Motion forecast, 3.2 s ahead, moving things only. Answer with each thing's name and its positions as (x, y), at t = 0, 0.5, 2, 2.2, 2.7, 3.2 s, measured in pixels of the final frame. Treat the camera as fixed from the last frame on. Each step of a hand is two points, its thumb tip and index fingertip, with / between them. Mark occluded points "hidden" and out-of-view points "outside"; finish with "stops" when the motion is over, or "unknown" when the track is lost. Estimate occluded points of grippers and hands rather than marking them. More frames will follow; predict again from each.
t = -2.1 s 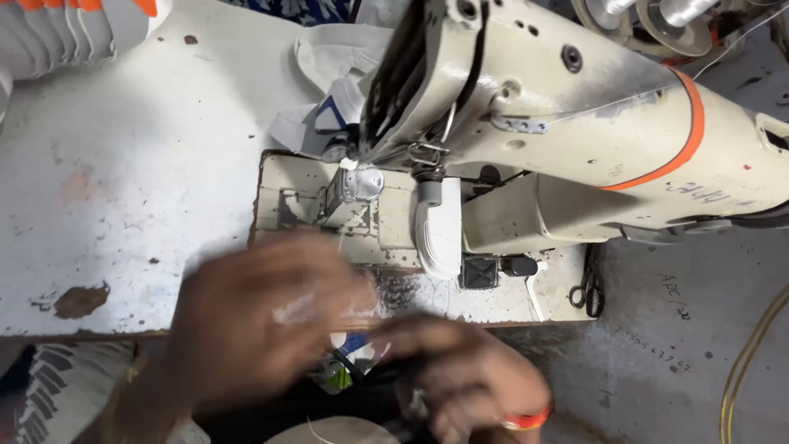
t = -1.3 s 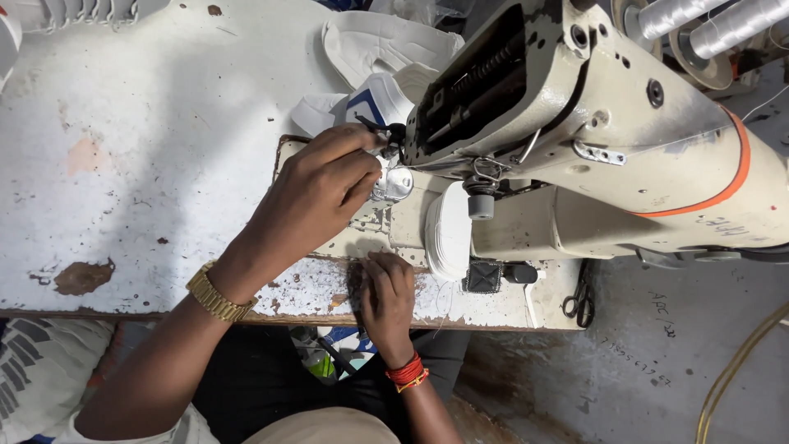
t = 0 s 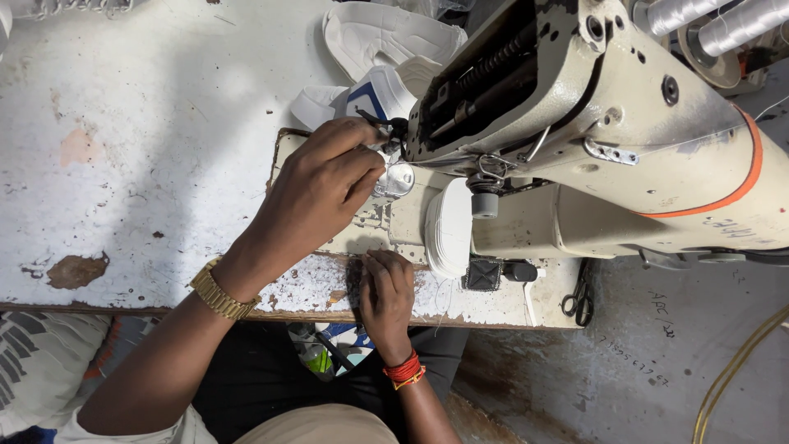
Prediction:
white needle thread: hidden hidden (417, 178) (420, 183) (412, 247) hidden
left hand: (378, 173)/(372, 169) (380, 174)/(374, 167) (387, 165)/(383, 158) (390, 164)/(386, 157) (398, 323)/(385, 320) (372, 289)/(378, 273)
right hand: (367, 274)/(367, 256) (402, 230)/(402, 218) (488, 216)/(478, 224) (499, 216)/(488, 231) (436, 198)/(406, 187) (427, 321)/(400, 315)

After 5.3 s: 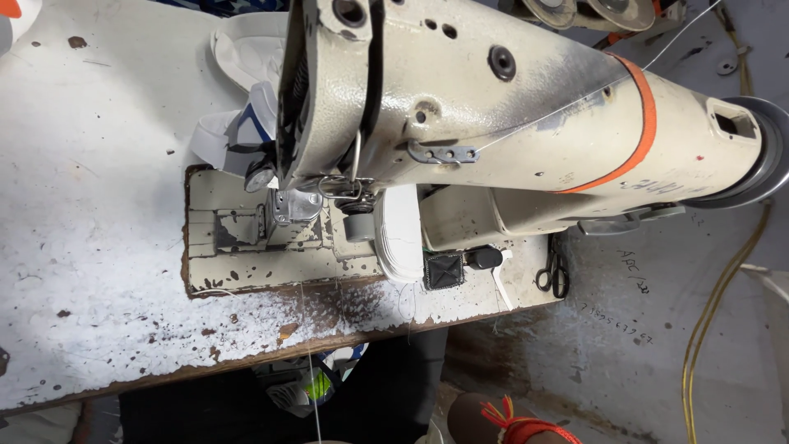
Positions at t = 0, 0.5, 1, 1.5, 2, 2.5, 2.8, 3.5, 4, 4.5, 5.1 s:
white needle thread: hidden hidden (252, 380) hidden hidden hidden hidden hidden hidden (286, 200) (296, 198)

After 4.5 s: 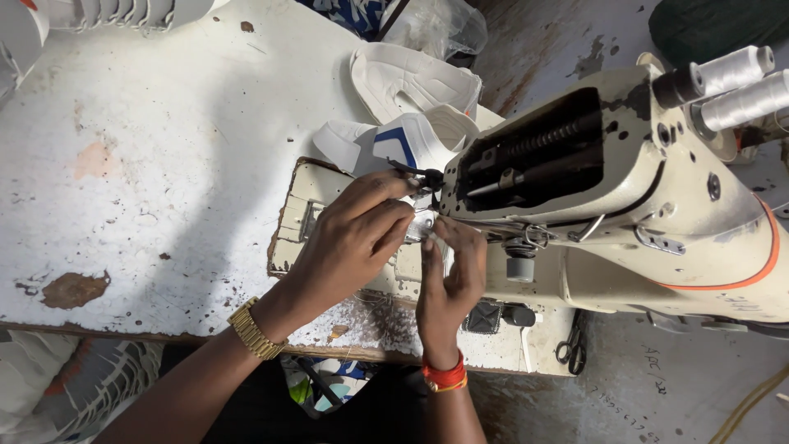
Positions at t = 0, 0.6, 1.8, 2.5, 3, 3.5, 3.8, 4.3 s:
white and grey shoe upper with orange heel tab: (16, 44) (16, 44) hidden hidden outside (106, 195) (274, 303) (289, 355)
white half-round heel stiffener: (464, 269) (464, 269) (464, 269) (477, 246) (503, 363) (343, 346) (254, 383) (354, 347)
left hand: (409, 223)/(403, 215) (406, 218)/(407, 208) (425, 254)/(430, 232) (301, 296)/(261, 250) (24, 0)/(0, 3) (155, 220)/(156, 204) (211, 361)/(239, 340) (243, 335)/(257, 294)
right hand: (432, 242)/(434, 226) (422, 220)/(423, 211) (454, 312)/(449, 313) (457, 263)/(477, 257) (500, 371)/(505, 353) (373, 360)/(381, 329) (285, 384)/(277, 370) (361, 357)/(354, 347)

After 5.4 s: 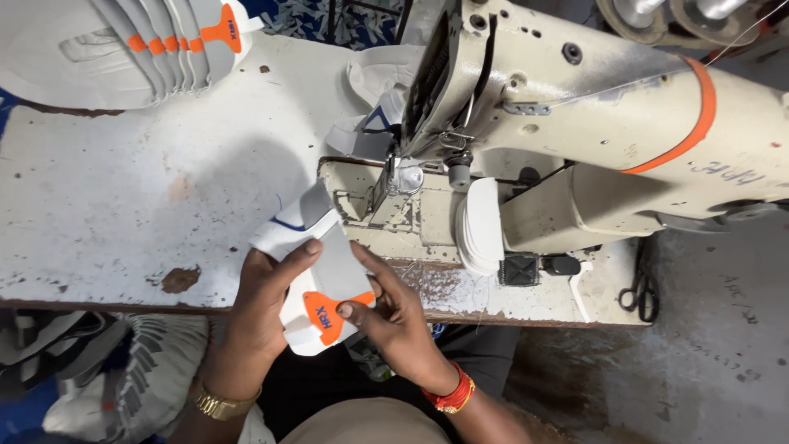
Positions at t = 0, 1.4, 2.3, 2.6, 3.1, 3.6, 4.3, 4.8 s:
white and grey shoe upper with orange heel tab: (316, 271) (338, 205) (343, 190) (346, 184) (345, 186) (350, 202) (278, 269) (252, 207)
left hand: (311, 244)/(319, 224) (359, 169)/(368, 139) (361, 159)/(369, 139) (366, 149)/(364, 137) (362, 152)/(366, 134) (361, 175)/(362, 150) (310, 268)/(300, 240) (251, 227)/(244, 192)
right hand: (342, 308)/(352, 245) (381, 229)/(394, 196) (423, 208)/(431, 196) (378, 244)/(382, 226) outside outside outside (433, 201)/(430, 183)

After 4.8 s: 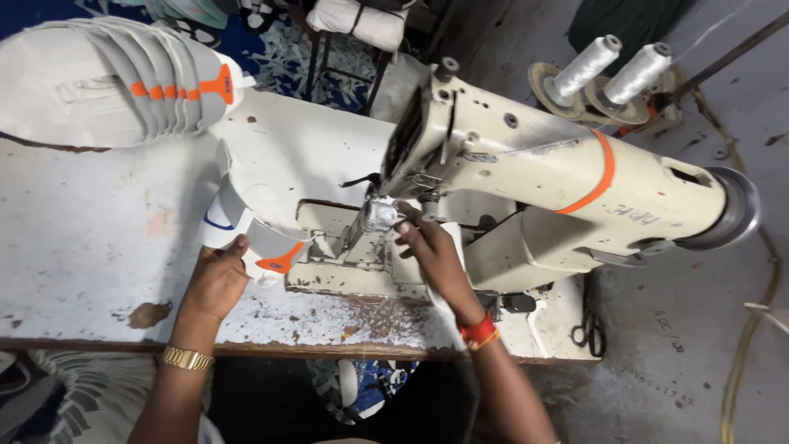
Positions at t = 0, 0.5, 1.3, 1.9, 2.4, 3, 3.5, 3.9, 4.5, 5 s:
white and grey shoe upper with orange heel tab: (253, 222) (262, 209) (265, 177) stops
shiny metal bobbin cover plate: (386, 215) (386, 215) (422, 213) hidden hidden hidden hidden hidden hidden hidden
left hand: (248, 242)/(243, 212) (240, 227)/(241, 201) (405, 223)/(373, 202) (311, 281)/(306, 281) (301, 285)/(297, 283) (305, 286)/(301, 286) stops
right hand: (412, 225)/(410, 212) (395, 202)/(392, 217) (425, 227)/(423, 213) (444, 232)/(438, 217) (434, 248)/(451, 244) (415, 215)/(412, 199) (407, 208)/(412, 199) (398, 212)/(400, 204) (387, 216)/(392, 202) (385, 230)/(395, 205)

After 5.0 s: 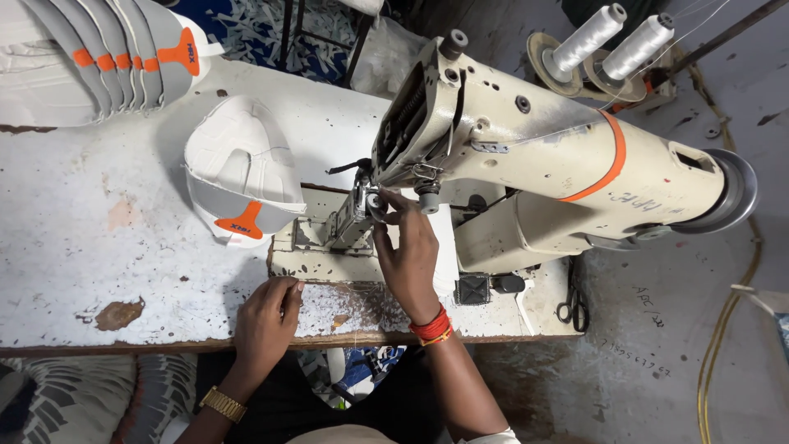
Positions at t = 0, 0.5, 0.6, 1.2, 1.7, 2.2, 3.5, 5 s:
round metal bobbin case: (376, 201) (405, 204) (408, 227) (362, 333) (388, 284) (383, 278) stops
small bobbin with white thread: hidden hidden hidden (359, 332) (339, 306) (357, 306) (387, 307) (377, 314)
left hand: (300, 285)/(294, 286) (322, 286)/(321, 279) (336, 286)/(340, 272) (357, 334)/(365, 321) (336, 303)/(337, 281) (356, 317)/(338, 258) (69, 268)/(91, 274) (306, 312)/(293, 238)
right hand: (380, 221)/(390, 195) (406, 215)/(414, 213) (407, 238)/(418, 239) (380, 358)/(382, 344) (385, 309)/(391, 288) (356, 321)/(368, 293) (386, 317)/(391, 307) (379, 324)/(386, 303)

